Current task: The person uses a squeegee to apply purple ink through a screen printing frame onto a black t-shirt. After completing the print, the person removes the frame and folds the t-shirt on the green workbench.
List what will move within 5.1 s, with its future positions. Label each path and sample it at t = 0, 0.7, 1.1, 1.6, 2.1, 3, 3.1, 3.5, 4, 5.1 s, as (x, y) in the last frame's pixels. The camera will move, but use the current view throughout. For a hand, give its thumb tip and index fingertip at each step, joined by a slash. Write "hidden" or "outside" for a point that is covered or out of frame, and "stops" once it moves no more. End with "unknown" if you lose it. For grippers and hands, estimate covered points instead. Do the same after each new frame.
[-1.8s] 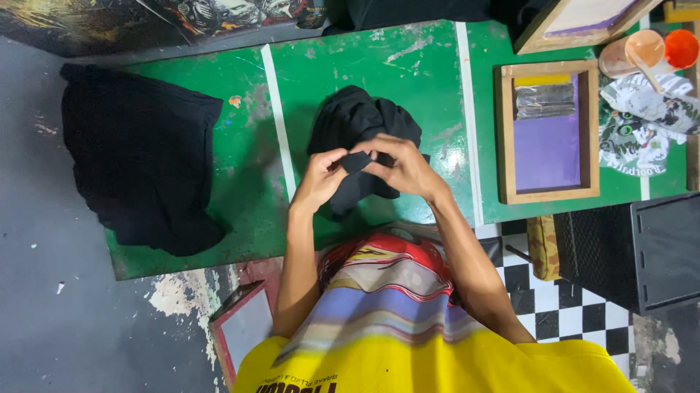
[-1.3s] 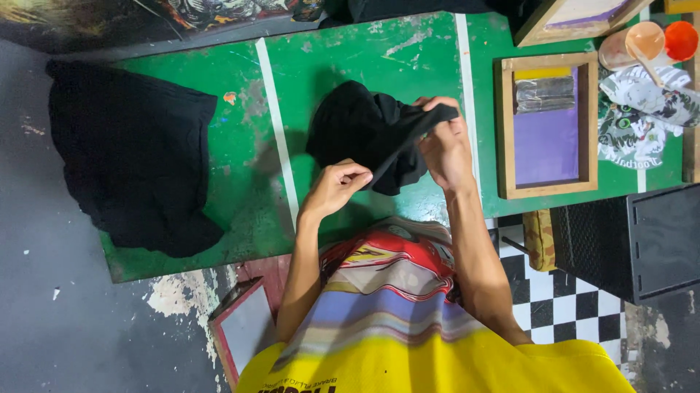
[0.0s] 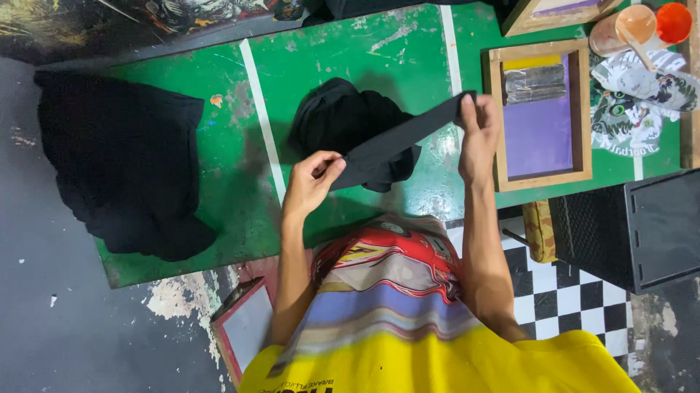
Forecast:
black t-shirt: (363, 135) (344, 131) (343, 132) (348, 131) (355, 127) (363, 135) (364, 134) (373, 152) (373, 151) (366, 148)
left hand: (342, 165)/(343, 162) (340, 168)/(338, 178) (342, 169)/(343, 173) (344, 163)/(346, 159) (361, 161)/(359, 141) (366, 164)/(364, 158) (363, 167)/(363, 164) (332, 177)/(327, 188) (347, 183)/(347, 188) (373, 197)/(375, 196)
right hand: (462, 94)/(460, 104) (349, 165)/(343, 156) (365, 175)/(359, 134) (362, 167)/(364, 139) (359, 151)/(358, 144) (365, 166)/(357, 145) (365, 173)/(361, 157) (406, 142)/(409, 129) (381, 176)/(382, 166) (379, 191)/(387, 187)

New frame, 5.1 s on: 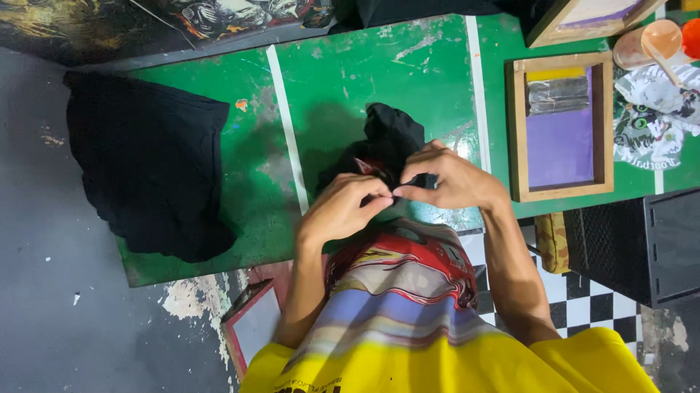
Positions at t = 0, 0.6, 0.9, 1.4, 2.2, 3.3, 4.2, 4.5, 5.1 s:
black t-shirt: (383, 153) (387, 161) (386, 154) (388, 154) (389, 165) (396, 180) (390, 157) (370, 146) (369, 154)
left hand: (388, 202)/(390, 201) (367, 197)/(367, 202) (392, 195)/(392, 192) (397, 187)/(397, 188) (354, 185)/(354, 186) (370, 175)/(374, 180) (350, 167)/(351, 169) (356, 158)/(360, 139) (349, 164)/(340, 117)
right hand: (395, 196)/(403, 193) (421, 175)/(428, 176) (400, 179)/(408, 180) (411, 178)/(418, 177) (422, 169)/(425, 168) (387, 176)/(384, 176) (403, 116)/(401, 80) (368, 159)/(376, 143) (389, 140)/(391, 122)

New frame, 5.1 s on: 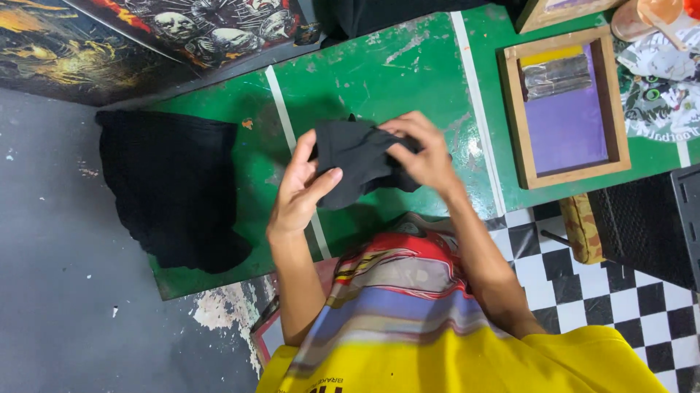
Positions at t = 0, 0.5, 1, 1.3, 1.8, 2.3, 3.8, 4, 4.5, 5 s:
black t-shirt: (361, 159) (381, 156) (372, 162) (375, 155) (369, 158) (366, 157) (374, 159) (383, 174) (370, 172) (369, 173)
left hand: (340, 171)/(328, 127) (340, 158)/(347, 144) (358, 156)/(358, 145) (360, 155)/(362, 148) (337, 151)/(339, 144) (308, 155)/(311, 154) (362, 193)/(355, 177) (370, 220)/(358, 213) (318, 172)/(338, 172) (338, 169)/(335, 164)
right hand: (381, 143)/(381, 126) (440, 123)/(442, 123) (363, 150)/(359, 139) (366, 153)/(363, 148) (382, 143)/(380, 138) (406, 131)/(402, 130) (443, 173)/(446, 170) (443, 201)/(465, 202) (384, 170)/(397, 170) (365, 181)/(379, 173)

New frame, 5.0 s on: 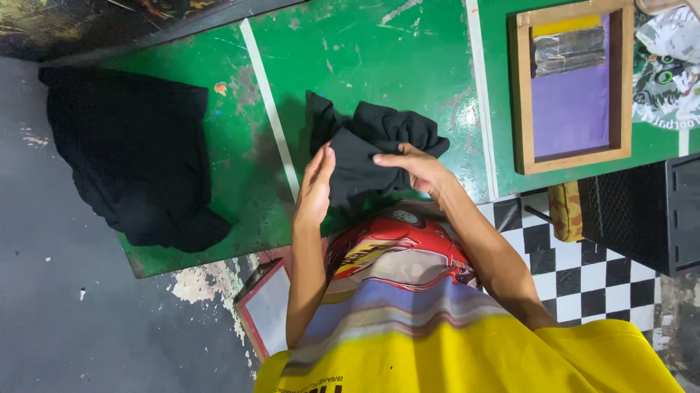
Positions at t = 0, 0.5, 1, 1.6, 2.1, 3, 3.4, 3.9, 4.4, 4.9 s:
left hand: (333, 148)/(330, 141) (341, 152)/(345, 145) (335, 154)/(338, 148) (328, 154)/(326, 149) (319, 154)/(317, 151) (308, 163)/(307, 157) (299, 171)/(299, 163) (285, 179)/(290, 168) (298, 185)/(296, 180) (375, 160)/(384, 138)
right hand: (362, 162)/(376, 151) (357, 169)/(375, 150) (356, 159)/(367, 141) (370, 158)/(379, 138) (375, 157)/(381, 141) (380, 146)/(389, 137) (383, 139)/(390, 126) (389, 146)/(400, 137) (400, 143)/(403, 136) (384, 167)/(378, 153)

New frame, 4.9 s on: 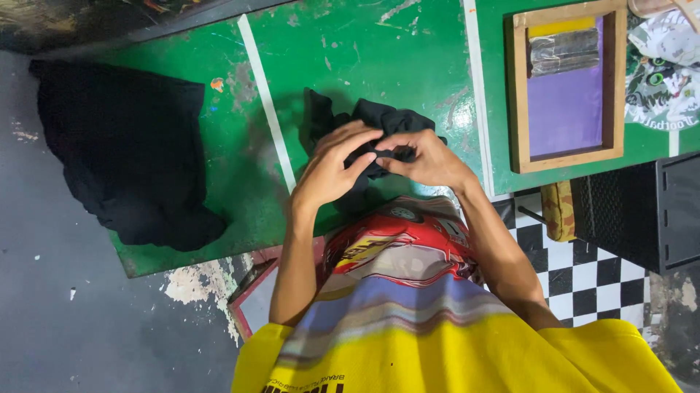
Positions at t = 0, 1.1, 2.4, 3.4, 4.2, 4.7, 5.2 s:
black t-shirt: (370, 140) (371, 143) (366, 148) (365, 154) (372, 153) (376, 150) (378, 149)
left hand: (372, 156)/(380, 134) (373, 178)/(362, 178) (351, 159)/(360, 144) (353, 161)/(357, 124) (346, 157)/(349, 120) (345, 159)/(350, 122) (342, 160)/(347, 126)
right hand: (380, 163)/(374, 149) (388, 179)/(379, 171) (379, 169)/(375, 153) (378, 155)/(368, 150) (399, 140)/(391, 133) (414, 131)/(408, 123) (422, 126)/(416, 119)

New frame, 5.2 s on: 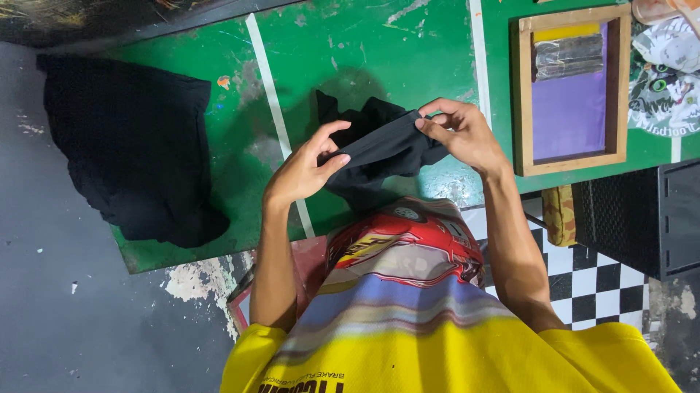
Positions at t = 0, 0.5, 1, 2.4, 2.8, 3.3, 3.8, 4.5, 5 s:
black t-shirt: (378, 148) (381, 147) (381, 144) (388, 118) (392, 117) (385, 123) (389, 124) (384, 130) (384, 132)
left hand: (342, 158)/(348, 125) (341, 161)/(346, 127) (337, 161)/(343, 127) (373, 140)/(372, 121) (370, 153)/(359, 124) (360, 161)/(346, 129) (353, 165)/(342, 133) (349, 168)/(339, 136) (343, 172)/(334, 139)
right hand: (423, 126)/(416, 119) (427, 122)/(422, 114) (434, 117)/(430, 109) (406, 120)/(443, 104) (374, 140)/(429, 102) (378, 137)/(427, 106) (385, 134)/(428, 108) (397, 130)/(431, 110) (405, 129)/(432, 114)

